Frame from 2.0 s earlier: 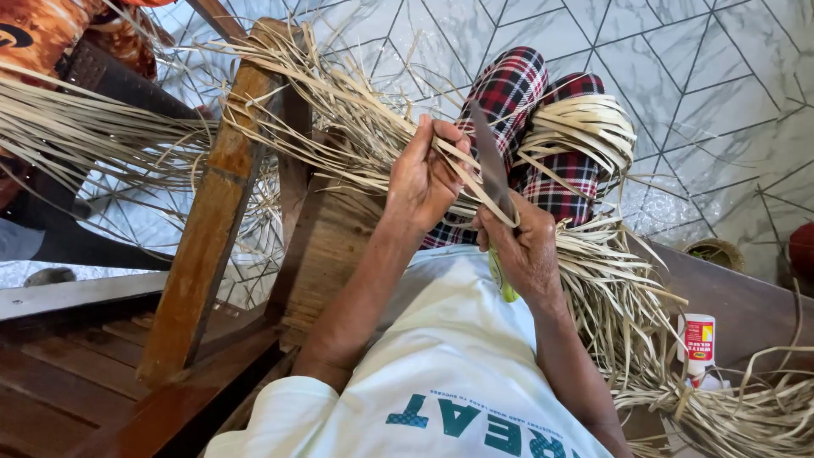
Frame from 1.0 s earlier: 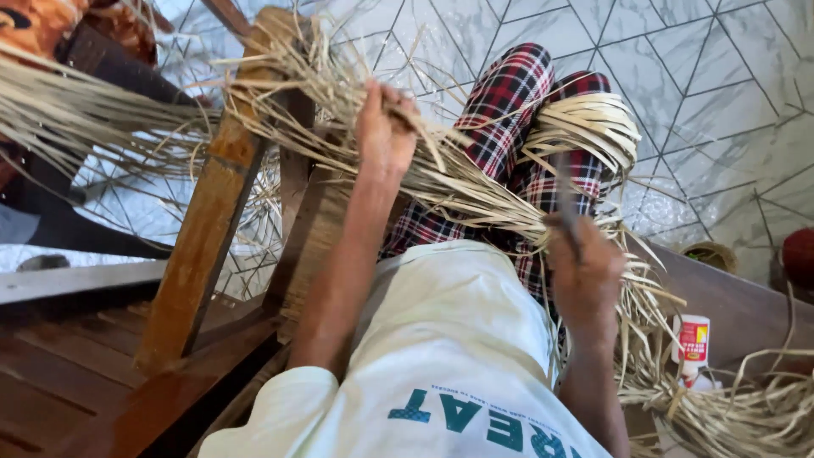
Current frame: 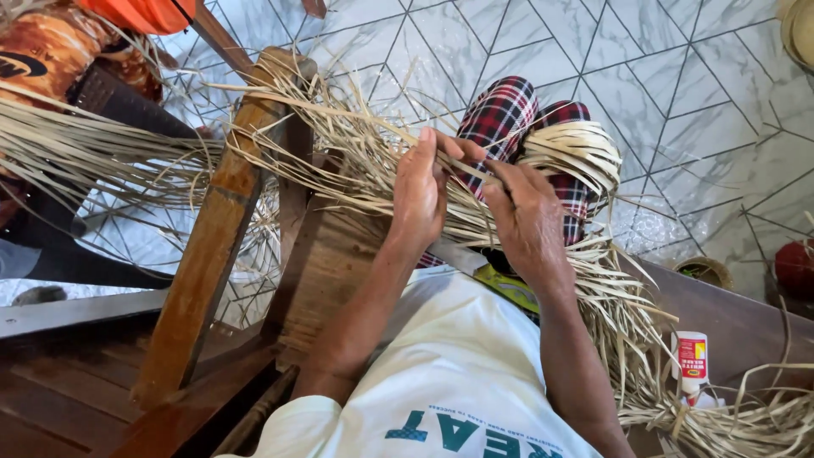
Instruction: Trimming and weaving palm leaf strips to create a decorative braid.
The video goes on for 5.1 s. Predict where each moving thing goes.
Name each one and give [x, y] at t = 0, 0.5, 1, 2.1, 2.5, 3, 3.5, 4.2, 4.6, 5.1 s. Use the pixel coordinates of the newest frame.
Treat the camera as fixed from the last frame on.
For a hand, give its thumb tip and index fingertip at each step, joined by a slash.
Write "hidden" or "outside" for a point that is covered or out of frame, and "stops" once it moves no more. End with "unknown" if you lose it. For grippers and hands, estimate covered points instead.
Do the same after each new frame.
single palm leaf strip: [439, 153] [422, 144] [411, 139] [425, 127] [433, 113] [556, 221] [559, 217] [489, 191] [486, 176] [488, 175]
left hand: [424, 126]/[458, 155] [441, 139]/[476, 157] [456, 148]/[476, 157] [456, 157]/[475, 169] [460, 173]/[478, 188] [459, 236]/[453, 244] [432, 184]/[434, 197] [469, 176]/[467, 190] [435, 143]/[452, 160] [486, 188]/[489, 170]
right hand: [485, 182]/[486, 164] [480, 199]/[473, 216] [499, 186]/[472, 188] [480, 191]/[466, 194] [500, 189]/[495, 171] [676, 201]/[669, 200] [795, 334]/[754, 348] [506, 202]/[498, 215] [518, 194]/[511, 214] [517, 192]/[510, 211]

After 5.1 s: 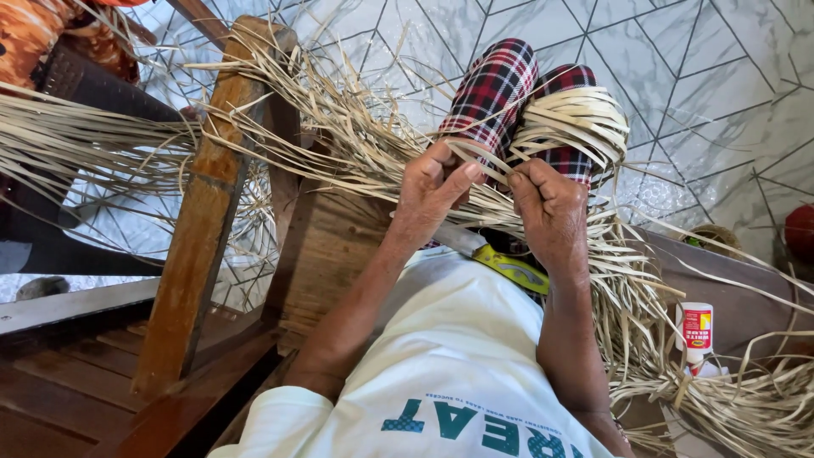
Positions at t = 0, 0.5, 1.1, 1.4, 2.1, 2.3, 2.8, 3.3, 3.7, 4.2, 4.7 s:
small bundle of trimmed palm strips: [575, 118] [575, 118] [575, 118] [575, 118] [575, 118] [575, 118] [575, 118] [575, 118] [575, 118] [616, 149] [564, 146]
single palm leaf strip: [481, 154] [481, 164] [472, 158] [483, 143] [594, 96] [602, 89] [616, 87] [615, 87] [624, 84] [653, 72] [603, 72]
left hand: [478, 169]/[482, 148] [471, 154]/[490, 158] [435, 128]/[458, 134] [405, 81]/[421, 85] [516, 105]/[508, 91] [510, 117]/[501, 110] [366, 45]/[370, 36] [468, 103]/[516, 55] [531, 180]/[555, 88] [567, 147]/[587, 117] [587, 180]/[629, 161]
right hand: [513, 172]/[506, 192] [507, 175]/[501, 197] [507, 185]/[498, 201] [549, 208]/[536, 216] [627, 178]/[604, 188] [632, 173]/[609, 184] [637, 159]/[615, 171] [635, 157]/[613, 168] [645, 152]/[621, 165] [672, 114]/[654, 128] [627, 99]/[619, 111]

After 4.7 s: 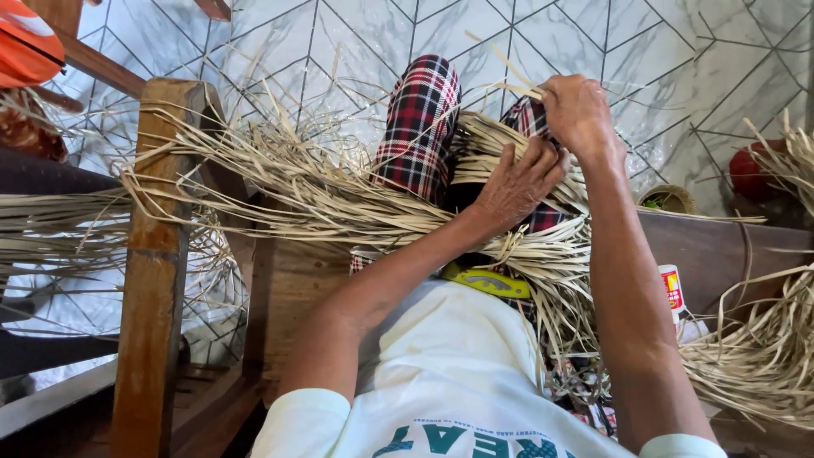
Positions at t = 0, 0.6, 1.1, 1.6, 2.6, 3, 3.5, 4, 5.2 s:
small bundle of trimmed palm strips: [499, 150] [499, 150] [489, 153] [527, 156] [529, 133] [511, 116] [495, 126] [489, 132] [487, 130]
single palm leaf strip: [519, 74] [487, 76] hidden hidden hidden hidden hidden hidden hidden
left hand: [529, 177]/[563, 153] [555, 190]/[581, 170] [558, 177]/[570, 163] [528, 161]/[517, 122] [516, 141]/[525, 109] [509, 121]/[507, 104] [505, 112]/[499, 115] [502, 114]/[499, 112] [500, 115]/[499, 103]
right hand: [547, 96]/[543, 107] [525, 99]/[510, 101] [517, 124]/[510, 129] [530, 126]/[531, 134] [543, 153]/[549, 127] [531, 122]/[529, 113] [512, 145]/[518, 101] [519, 137]/[521, 119] [500, 147]/[507, 117]

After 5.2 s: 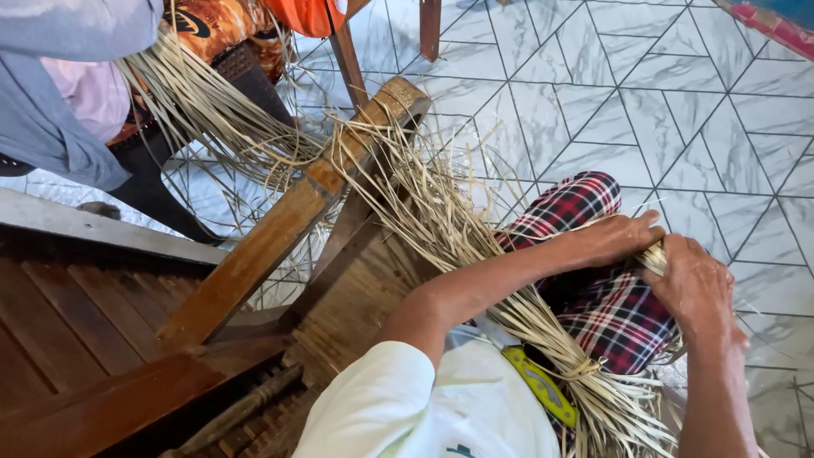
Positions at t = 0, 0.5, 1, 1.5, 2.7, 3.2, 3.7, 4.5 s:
small bundle of trimmed palm strips: [653, 257] [644, 267] [635, 257] [625, 273] [625, 271] [626, 271] [648, 270] [676, 296]
left hand: [650, 252]/[653, 243] [639, 259]/[641, 250] [630, 251]/[632, 248] [620, 255]/[643, 247] [636, 262]/[637, 246] [637, 255]/[635, 238] [602, 245]/[625, 235] [626, 256]/[666, 248]
right hand: [644, 277]/[664, 258] [631, 284]/[652, 253] [627, 259]/[644, 248] [642, 256]/[647, 240] [641, 252]/[639, 244] [642, 250]/[641, 242] [621, 289]/[674, 230] [666, 329]/[667, 321]

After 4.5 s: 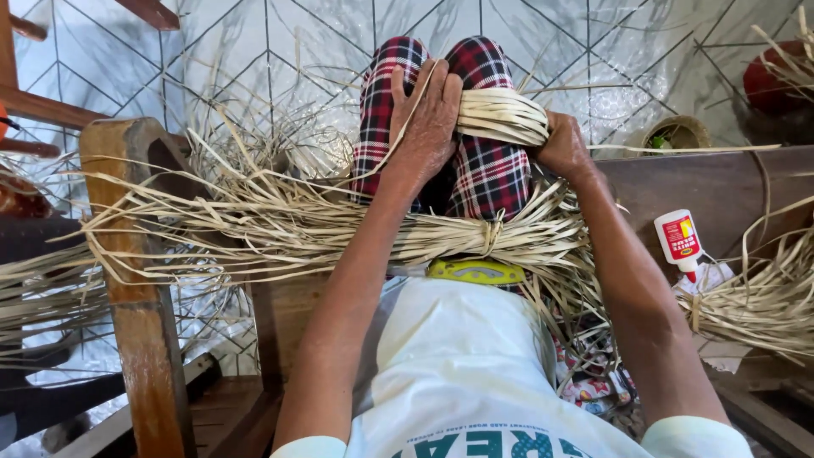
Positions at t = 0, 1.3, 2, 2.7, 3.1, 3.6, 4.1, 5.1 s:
large tied bundle of palm strips: [439, 237] [361, 227] [436, 186] [449, 181] [447, 173] [445, 160] [439, 158] [415, 160]
small bundle of trimmed palm strips: [502, 116] [482, 127] stops
few thin palm leaf strips: hidden hidden hidden [428, 228] [419, 222] [382, 214] [310, 207] [313, 220]
left hand: [440, 109]/[455, 79] [444, 184]/[449, 131] [463, 277]/[455, 249] [428, 251]/[408, 209] [386, 219]/[384, 209] [397, 218]/[394, 207] [358, 212]/[363, 198] [354, 215]/[345, 202]
right hand: [527, 142]/[524, 133] [421, 269]/[432, 223] [453, 227]/[431, 174] [471, 219]/[444, 171] [464, 215]/[442, 163] [478, 204]/[455, 175] [473, 200]/[454, 174] [407, 206]/[406, 131]

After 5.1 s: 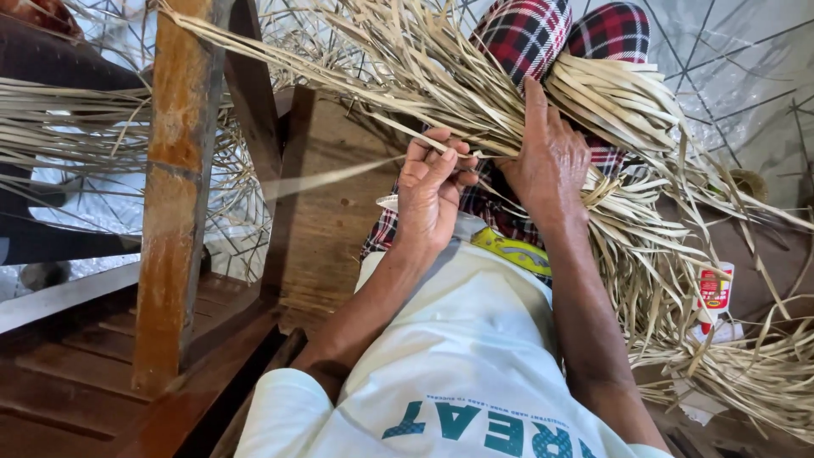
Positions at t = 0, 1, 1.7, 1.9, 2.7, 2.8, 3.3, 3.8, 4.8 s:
few thin palm leaf strips: [407, 146] [373, 133] [362, 160] [383, 129] [377, 159] [377, 164] [364, 163] [381, 157] [344, 104]
left hand: [454, 154]/[446, 137] [378, 120]/[377, 101] [449, 132]/[471, 125] [486, 150]/[491, 151] [467, 126]/[478, 129] [468, 129]/[480, 131] [449, 138]/[447, 146] [490, 157]/[485, 143] [416, 123]/[434, 115]
right hand: [496, 164]/[535, 79] [505, 158]/[528, 125] [500, 156]/[529, 126] [501, 159]/[528, 124] [500, 156]/[529, 125] [500, 157]/[529, 124] [503, 155]/[528, 126] [508, 153]/[533, 122] [500, 154]/[528, 125]

